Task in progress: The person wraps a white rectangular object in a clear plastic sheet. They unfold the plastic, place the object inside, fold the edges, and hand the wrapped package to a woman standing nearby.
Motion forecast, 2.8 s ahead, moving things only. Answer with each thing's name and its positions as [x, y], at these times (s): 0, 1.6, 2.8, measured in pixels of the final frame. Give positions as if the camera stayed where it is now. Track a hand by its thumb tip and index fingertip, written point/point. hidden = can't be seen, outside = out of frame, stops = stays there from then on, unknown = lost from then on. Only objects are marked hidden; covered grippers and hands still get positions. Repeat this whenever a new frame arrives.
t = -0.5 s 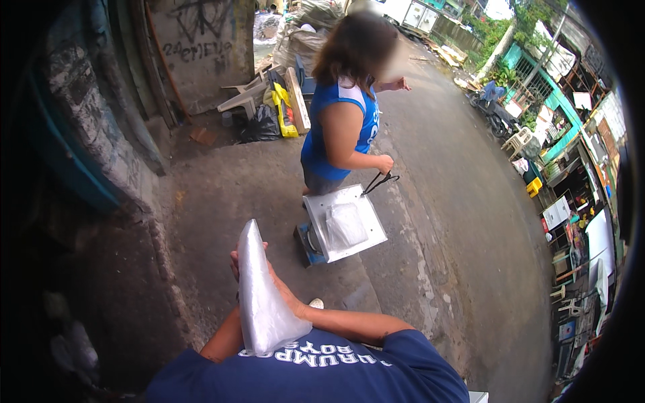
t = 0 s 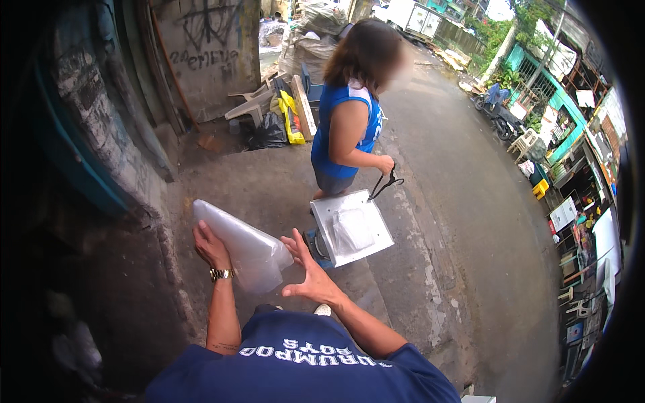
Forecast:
folded stack of clear plastic sheets: [247, 249] [387, 221] hidden
left hand: [202, 223]/[207, 229] [254, 260]/[244, 251] [279, 264]/[285, 234]
right hand: [283, 292]/[297, 232] [393, 255]/[394, 247] [358, 245]/[355, 254]

